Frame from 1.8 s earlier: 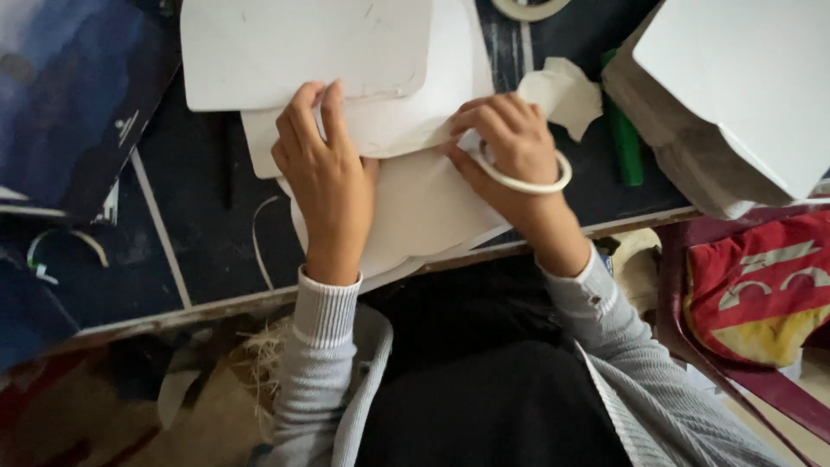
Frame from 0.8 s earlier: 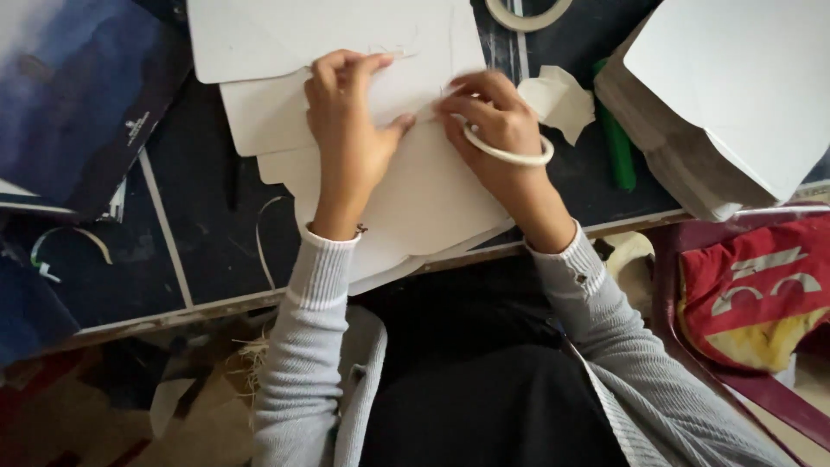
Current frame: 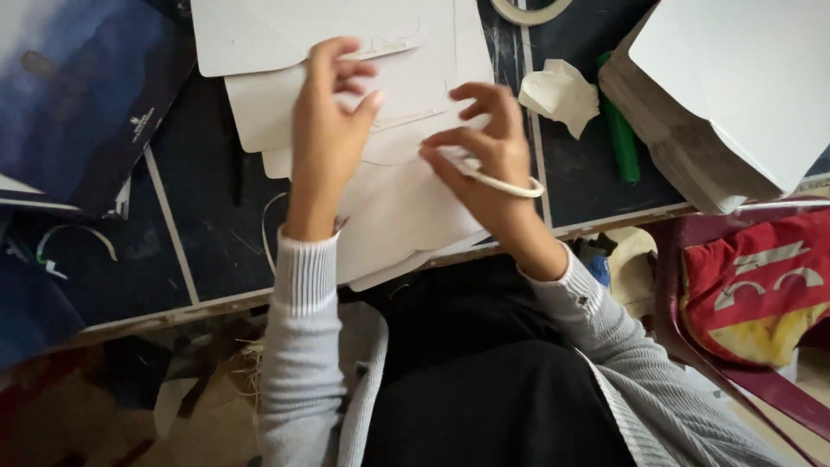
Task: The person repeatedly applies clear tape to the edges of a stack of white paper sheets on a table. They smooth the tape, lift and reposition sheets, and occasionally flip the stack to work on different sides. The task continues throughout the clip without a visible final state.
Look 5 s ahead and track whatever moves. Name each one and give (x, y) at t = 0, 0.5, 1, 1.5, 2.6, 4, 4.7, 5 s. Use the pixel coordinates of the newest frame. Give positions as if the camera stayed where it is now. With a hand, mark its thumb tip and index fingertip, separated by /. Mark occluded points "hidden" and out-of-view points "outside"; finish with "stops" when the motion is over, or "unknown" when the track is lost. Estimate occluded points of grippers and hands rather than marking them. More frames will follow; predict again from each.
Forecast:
thin roll of tape: (501, 178) (457, 179) (456, 188) (521, 167) (541, 235) (564, 238) (546, 220) (551, 218)
white die-cut paper sheet: (389, 145) (389, 145) (389, 145) (389, 145) (360, 149) (415, 124) stops
white die-cut paper sheet: (396, 208) (396, 208) (396, 208) (396, 208) (396, 208) (438, 187) (392, 173) (392, 169)
left hand: (378, 98)/(358, 51) (369, 153)/(326, 93) (377, 154)/(332, 96) (374, 159)/(332, 98) (448, 146)/(424, 100) (455, 237)/(431, 195) (460, 199)/(453, 149) (472, 205)/(461, 166)
right hand: (421, 147)/(429, 142) (386, 158)/(395, 158) (387, 156)/(400, 157) (459, 140)/(476, 147) (472, 186)/(477, 188) (497, 210)/(517, 214) (483, 192)/(484, 185) (485, 187)/(490, 185)

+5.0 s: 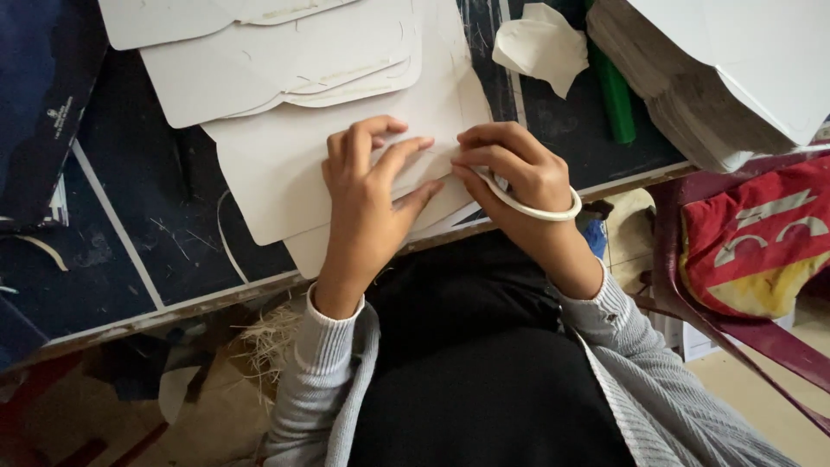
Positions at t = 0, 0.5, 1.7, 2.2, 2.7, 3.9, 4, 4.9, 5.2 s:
thin roll of tape: (530, 195) (546, 190) (530, 160) (493, 131) (512, 145) (438, 199) (434, 200) (493, 188) (493, 194)
white die-cut paper sheet: (337, 156) (335, 149) (346, 110) (329, 103) (330, 99) (354, 52) stops
left hand: (444, 183)/(428, 140) (443, 168)/(433, 153) (342, 143)/(293, 58) (370, 108)/(346, 71) (400, 121)/(350, 49) (327, 157)/(302, 149) (329, 160)/(305, 146) (337, 168)/(300, 147) (405, 162)/(376, 137)
right hand: (456, 163)/(461, 161) (451, 144)/(455, 147) (436, 97)/(456, 99) (420, 107)/(425, 87) (442, 89)/(439, 49) (356, 172)/(364, 170) (351, 170)/(360, 170) (433, 147)/(446, 153) (432, 149)/(443, 151)

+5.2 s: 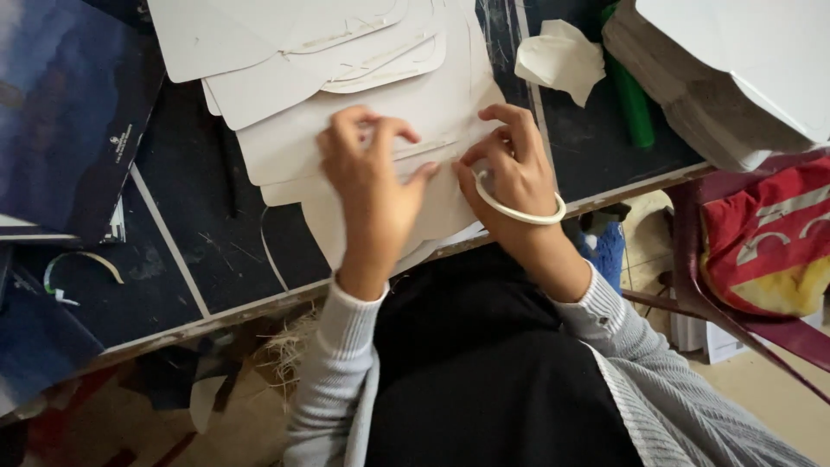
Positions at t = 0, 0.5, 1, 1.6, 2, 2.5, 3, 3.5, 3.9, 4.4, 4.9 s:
thin roll of tape: (519, 198) (538, 224) (521, 251) (578, 223) (564, 223) (587, 226) (573, 204) (569, 188) (572, 184) (582, 194) (539, 202)
white die-cut paper sheet: (428, 218) (428, 218) (428, 218) (427, 205) (427, 200) (396, 216) (372, 191) (366, 189) (371, 187) (378, 159) (373, 153)
left hand: (433, 171)/(407, 149) (447, 168)/(414, 143) (413, 214)/(387, 187) (430, 235)/(388, 205) (467, 227)/(435, 194) (464, 204)/(452, 171) (459, 207)/(449, 154) (470, 194)/(452, 154) (474, 191)/(435, 136) (374, 129)/(388, 119) (430, 178)/(405, 118)
right hand: (459, 158)/(470, 159) (476, 176)/(476, 176) (438, 235)/(453, 233) (502, 196)/(521, 196) (504, 191)/(520, 191) (496, 187)/(506, 184) (479, 168)/(489, 171) (472, 152)/(482, 157) (465, 145)/(486, 148) (467, 153)/(492, 150) (476, 154)/(466, 139)

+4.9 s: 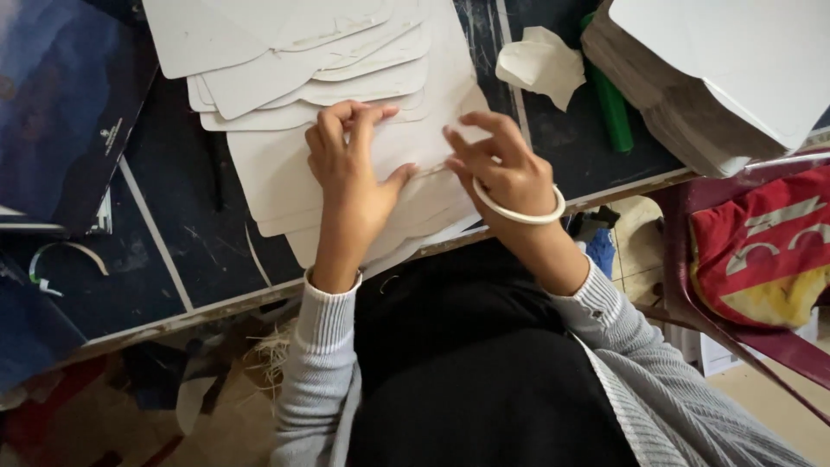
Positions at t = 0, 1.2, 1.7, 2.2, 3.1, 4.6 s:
thin roll of tape: (519, 201) (445, 233) (505, 221) (501, 211) (523, 246) (560, 220)
left hand: (415, 177)/(390, 116) (363, 206)/(318, 157) (366, 207)/(318, 157) (424, 195)/(391, 148) (421, 183)/(406, 157) (479, 194)/(465, 161)
right hand: (458, 153)/(448, 138) (373, 208)/(379, 203) (445, 188)/(460, 193) (452, 180)/(462, 182) (448, 210)/(452, 204) (480, 182)/(491, 178)

